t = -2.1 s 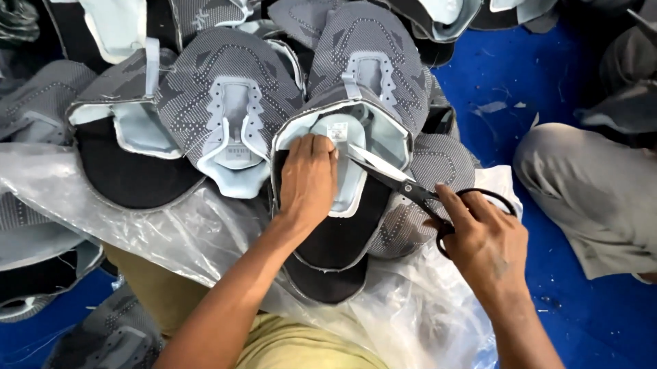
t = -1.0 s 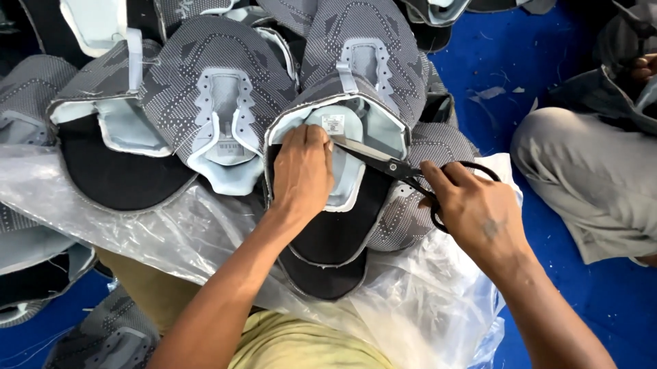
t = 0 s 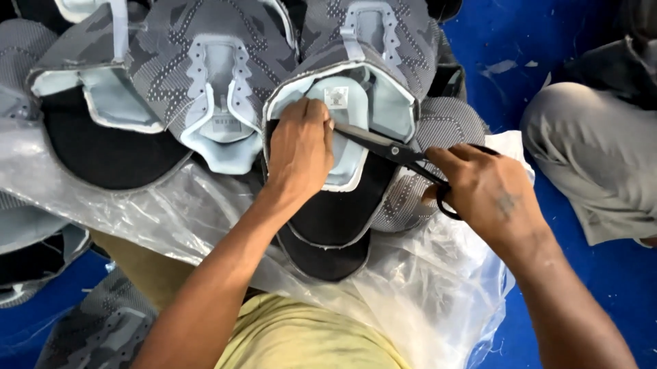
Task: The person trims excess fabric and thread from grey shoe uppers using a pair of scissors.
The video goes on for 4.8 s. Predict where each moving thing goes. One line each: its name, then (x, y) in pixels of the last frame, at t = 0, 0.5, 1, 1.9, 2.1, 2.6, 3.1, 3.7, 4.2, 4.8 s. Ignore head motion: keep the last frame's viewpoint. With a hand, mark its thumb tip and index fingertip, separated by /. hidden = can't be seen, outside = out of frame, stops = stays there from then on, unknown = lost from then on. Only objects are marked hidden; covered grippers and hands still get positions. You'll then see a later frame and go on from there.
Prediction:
black-handled scissors: (395, 152) (479, 160) (449, 73) (446, 90) (458, 90) (487, 96) (448, 87) (460, 79) (398, 109) (401, 108)
grey knit shoe upper: (337, 156) (340, 140) (338, 154) (340, 166) (340, 87) (355, 156) (317, 137) (177, 18) stops
left hand: (328, 122)/(323, 122) (258, 151)/(237, 134) (306, 159)/(286, 139) (312, 165)/(302, 142) (296, 160)/(282, 133) (257, 122)/(250, 106) (270, 141)/(266, 108) (164, 18)/outside outside outside
right hand: (423, 186)/(428, 151) (441, 210)/(482, 169) (415, 123)/(429, 114) (414, 138)/(427, 125) (423, 138)/(435, 121) (436, 154)/(445, 141) (408, 131)/(415, 120) (423, 126)/(421, 106) (380, 130)/(409, 118) (387, 124)/(413, 113)

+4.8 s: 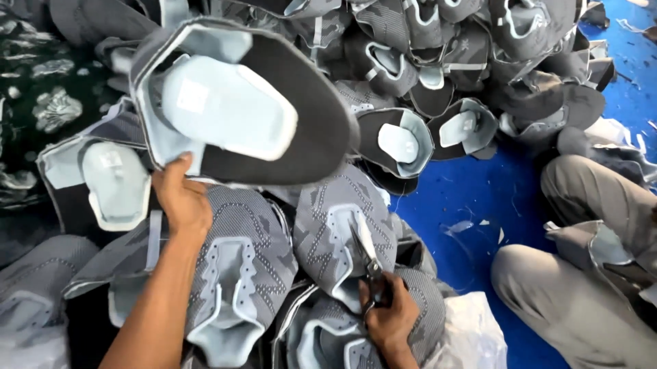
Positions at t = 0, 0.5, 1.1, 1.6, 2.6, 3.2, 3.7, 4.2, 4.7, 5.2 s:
black-handled scissors: (373, 269) (389, 259) (392, 249) (369, 266) (349, 301) (348, 292) (345, 290) (361, 279) (363, 281) (389, 291)
grey knit shoe upper: (238, 105) (295, 244) (305, 243) (298, 252) (290, 255) (289, 254) (289, 256) (292, 254) (291, 257) (295, 245)
left hand: (181, 160)/(181, 148) (254, 203)/(253, 194) (271, 211)/(268, 200) (311, 235)/(289, 188) (292, 222)/(295, 210) (293, 224)/(298, 212) (293, 223)/(296, 212) (236, 202)/(215, 190) (256, 227)/(252, 216) (256, 211)/(263, 207)
right hand: (363, 283)/(383, 272) (364, 295)/(381, 275) (359, 287)/(378, 279) (347, 295)/(363, 286) (320, 352)/(356, 332) (327, 349)/(358, 317) (329, 348)/(357, 311) (344, 333)/(366, 322) (346, 334)/(367, 324) (361, 349)/(382, 329)

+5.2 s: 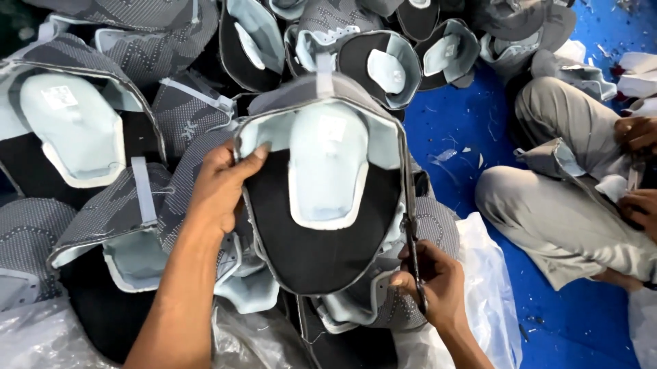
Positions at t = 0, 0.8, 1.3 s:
black-handled scissors: (410, 223) (431, 163) (415, 182)
grey knit shoe upper: (322, 182) (333, 229) (314, 223)
left hand: (269, 151)/(272, 147) (291, 192)/(300, 164) (277, 190)/(290, 170)
right hand: (390, 278)/(403, 260) (399, 197)/(398, 181) (385, 215)/(390, 206)

